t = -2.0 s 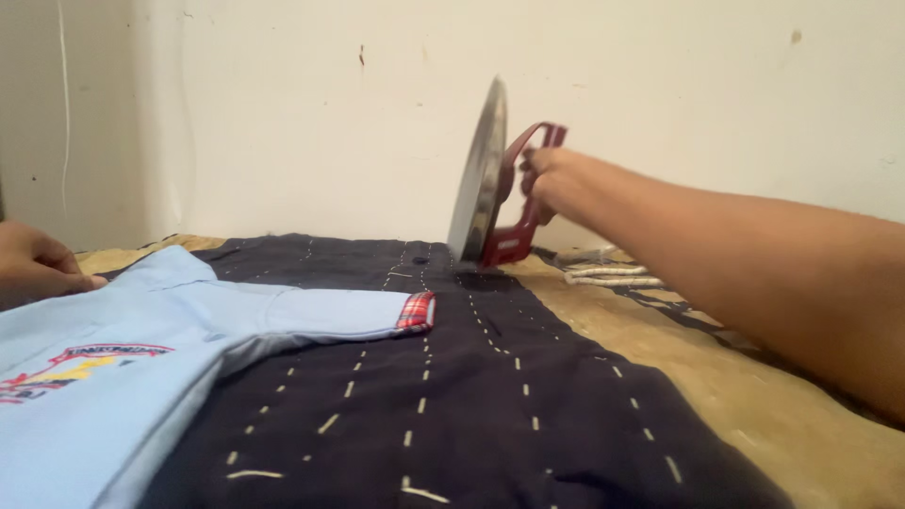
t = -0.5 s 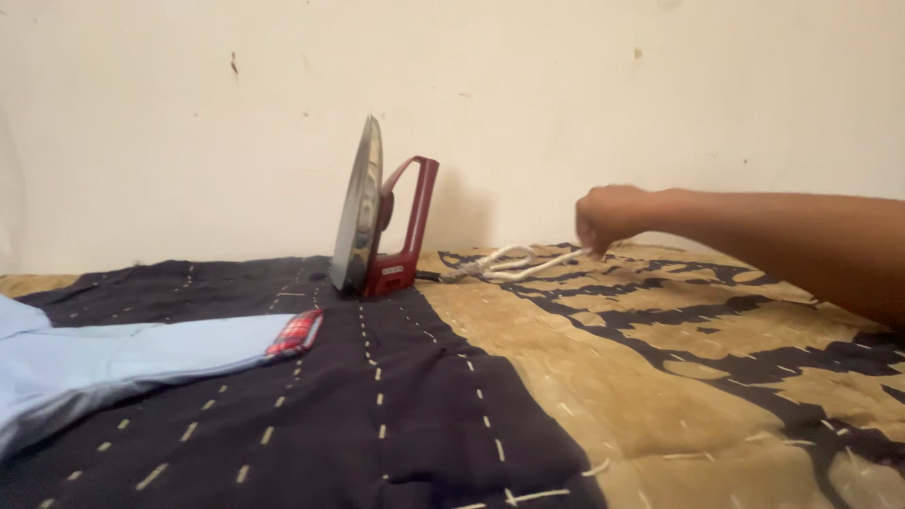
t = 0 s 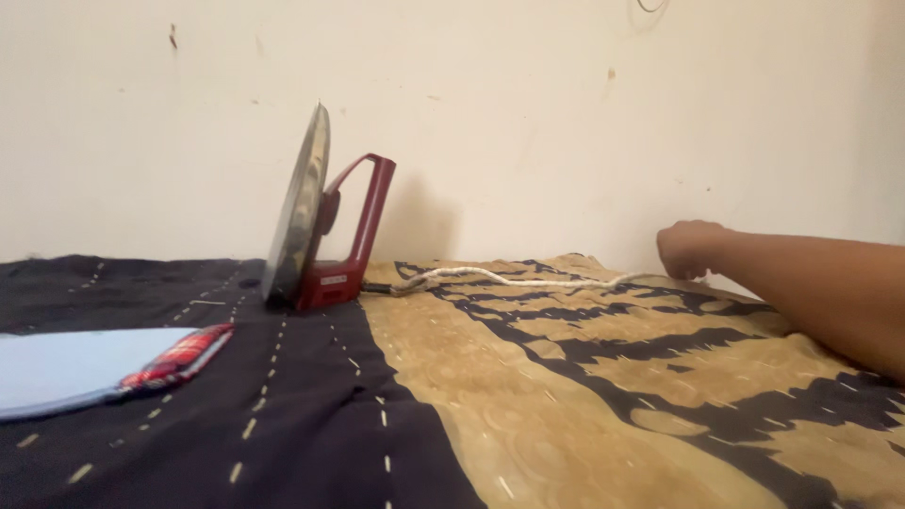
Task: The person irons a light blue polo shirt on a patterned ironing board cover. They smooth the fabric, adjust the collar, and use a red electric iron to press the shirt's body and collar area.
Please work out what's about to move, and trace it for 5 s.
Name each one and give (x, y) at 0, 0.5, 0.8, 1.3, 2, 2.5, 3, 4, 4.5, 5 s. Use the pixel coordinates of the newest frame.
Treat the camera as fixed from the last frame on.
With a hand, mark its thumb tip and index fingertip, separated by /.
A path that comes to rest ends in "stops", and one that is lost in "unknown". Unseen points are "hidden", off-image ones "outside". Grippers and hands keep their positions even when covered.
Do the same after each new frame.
light blue polo shirt: (71, 368) (71, 368) outside outside outside (52, 381) outside outside outside outside
white power cord: (530, 281) (443, 286) stops
right hand: (680, 271)/(682, 269) (471, 175)/(470, 173) (162, 313)/(189, 293) (172, 332)/(197, 302) (212, 148)/(158, 92) (125, 241)/(95, 225) (47, 322)/(54, 311) outside (75, 392)/(34, 356) outside

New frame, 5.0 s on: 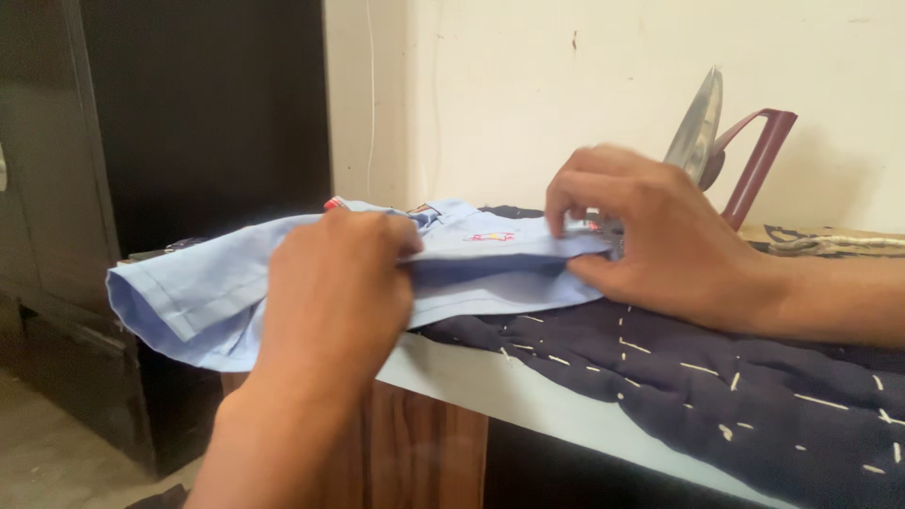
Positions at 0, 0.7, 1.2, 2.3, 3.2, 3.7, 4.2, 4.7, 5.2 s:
light blue polo shirt: (417, 262) (406, 256) (427, 275) (446, 308) (434, 294) (446, 286) (445, 281) (452, 267) (423, 280)
left hand: (389, 260)/(412, 252) (393, 293)/(401, 286) (443, 196)/(446, 201) (439, 218)/(416, 221) (438, 241)/(430, 227) (527, 243)/(515, 233) (498, 249)/(489, 241) (509, 288)/(509, 268) (443, 252)/(466, 243)
right hand: (575, 252)/(562, 224) (624, 260)/(623, 259) (589, 277)/(615, 288) (665, 322)/(678, 331) (618, 303)/(644, 305) (594, 250)/(575, 258) (590, 273)/(563, 263) (622, 221)/(593, 236) (627, 281)/(605, 263)

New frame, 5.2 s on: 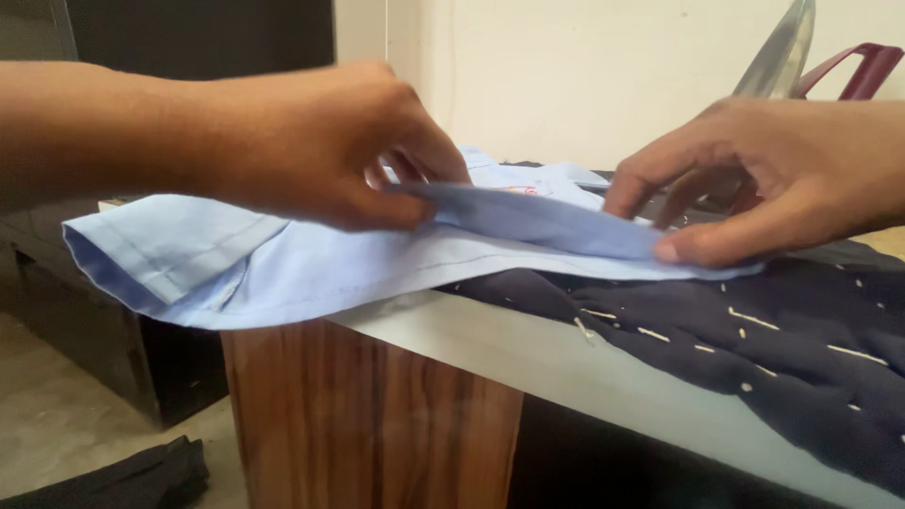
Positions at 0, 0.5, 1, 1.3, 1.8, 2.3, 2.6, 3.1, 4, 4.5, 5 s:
red electric iron: (799, 68) (799, 68) (799, 68) (799, 68) (799, 68) (822, 113) (712, 119) (587, 130) (506, 169) (520, 164) (519, 167)
light blue polo shirt: (403, 247) (401, 221) (444, 234) (487, 252) (536, 184) (466, 247) (457, 249) (453, 247) (412, 224) stops
white power cord: (889, 211) (889, 211) (889, 211) (889, 211) (889, 211) (868, 196) (855, 186) (832, 170) (689, 134) (600, 111) (590, 124)
left hand: (425, 212)/(457, 203) (390, 191)/(401, 185) (425, 275)/(374, 244) (688, 170)/(645, 170) outside/(798, 267) (486, 151)/(484, 154) (487, 177)/(482, 176) (450, 191)/(441, 184) (424, 185)/(421, 184) stops
right hand: (660, 264)/(631, 238) (729, 260)/(659, 214) (744, 256)/(713, 254) outside (881, 131)/(874, 139) (807, 150)/(801, 158) (768, 107)/(768, 115) (659, 68)/(670, 103) (521, 120)/(571, 146) (508, 123)/(552, 127) (499, 112)/(552, 144)

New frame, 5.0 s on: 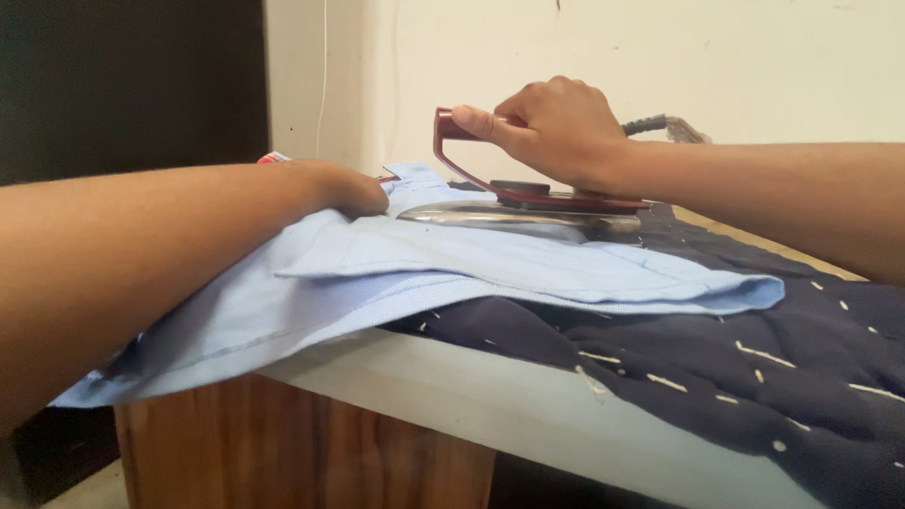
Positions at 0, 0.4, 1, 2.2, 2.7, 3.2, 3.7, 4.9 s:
red electric iron: (526, 188) (512, 186) (503, 183) (496, 177) (484, 180) (500, 176) (538, 199) (566, 212)
white power cord: (679, 130) hidden hidden (624, 116) (655, 114) (724, 237) (704, 246) (709, 237)
left hand: (374, 208)/(371, 207) (372, 207)/(369, 206) (374, 202)/(372, 206) (371, 196)/(365, 194) (375, 199)/(373, 199) (368, 202)/(364, 202) (355, 200)/(350, 197) (368, 209)/(359, 212)
right hand: (466, 122)/(521, 159) (453, 114)/(499, 150) (448, 97)/(489, 139) (460, 76)/(508, 138) (441, 82)/(496, 135) (477, 67)/(513, 141) (557, 66)/(575, 138) (541, 23)/(592, 129)

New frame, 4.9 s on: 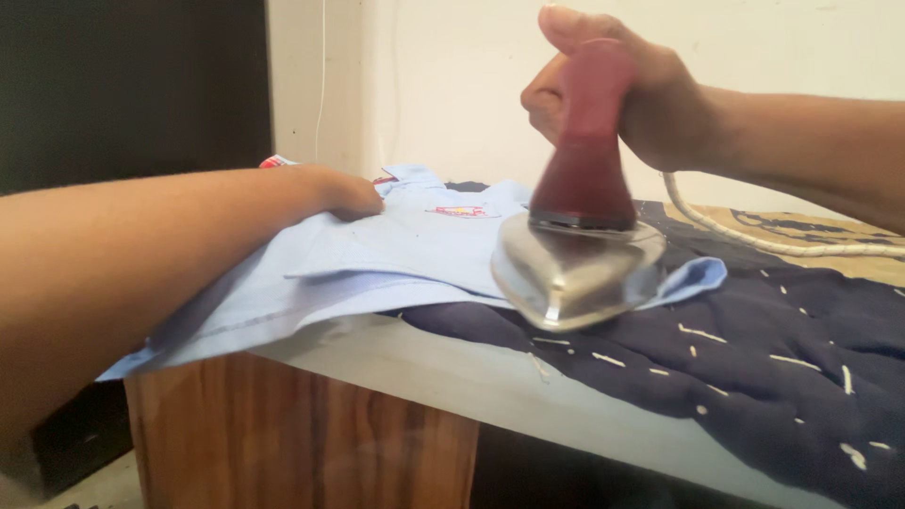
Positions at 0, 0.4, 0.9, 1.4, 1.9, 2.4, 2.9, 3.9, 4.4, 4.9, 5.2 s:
red electric iron: (583, 212) (621, 213) (585, 192) (538, 188) (514, 183) (511, 186) (513, 187) (522, 189) (566, 194) (557, 192) (568, 187)
white power cord: (749, 240) (770, 248) (767, 249) (755, 238) (636, 118) (737, 219) hidden hidden (772, 237) (759, 234) (789, 238)
left hand: (376, 207)/(366, 210) (368, 213)/(366, 215) (368, 216)/(370, 217) (380, 213)/(383, 214) (386, 210)/(387, 211) (380, 214)/(382, 215) (386, 215)/(387, 216) (382, 211)/(380, 211) (371, 213)/(368, 215) (361, 208)/(358, 208) (362, 205)/(358, 206)
right hand: (558, 21)/(607, 128) (565, 46)/(629, 140) (564, 13)/(593, 112) (473, 124)/(524, 144) (456, 126)/(491, 140) (481, 134)/(465, 125) (482, 136)/(473, 123) (465, 130)/(503, 156) (506, 129)/(531, 162) (497, 130)/(533, 138) (511, 116)/(540, 150)

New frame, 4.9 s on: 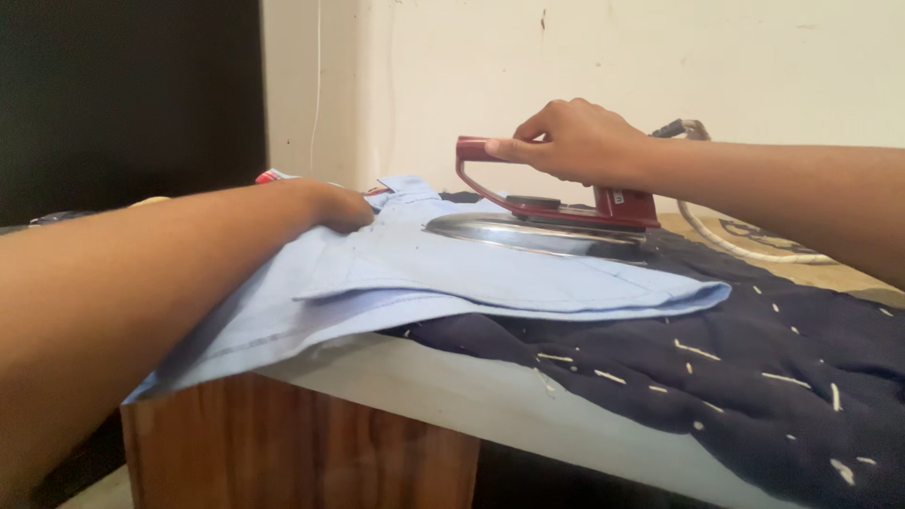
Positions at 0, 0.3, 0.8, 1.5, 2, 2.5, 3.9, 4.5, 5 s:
red electric iron: (549, 209) (558, 205) (578, 217) (568, 209) (570, 214) (578, 220) (563, 229) (593, 236) (629, 228)
white power cord: (735, 250) (762, 255) (777, 260) (764, 256) (787, 255) (806, 260) (776, 261) (778, 259) (770, 261)
left hand: (358, 222)/(356, 222) (360, 219)/(355, 220) (358, 224)/(353, 225) (352, 222)/(355, 221) (355, 222)/(354, 222) (364, 229)/(362, 228) (370, 227)/(364, 229) (378, 227)/(369, 228) (363, 226)/(364, 227)
right hand: (491, 151)/(525, 158) (505, 140)/(532, 170) (521, 147)/(554, 176) (535, 129)/(581, 173) (512, 139)/(575, 176) (544, 152)/(600, 182) (555, 101)/(562, 172) (560, 78)/(606, 157) (572, 110)/(640, 152)

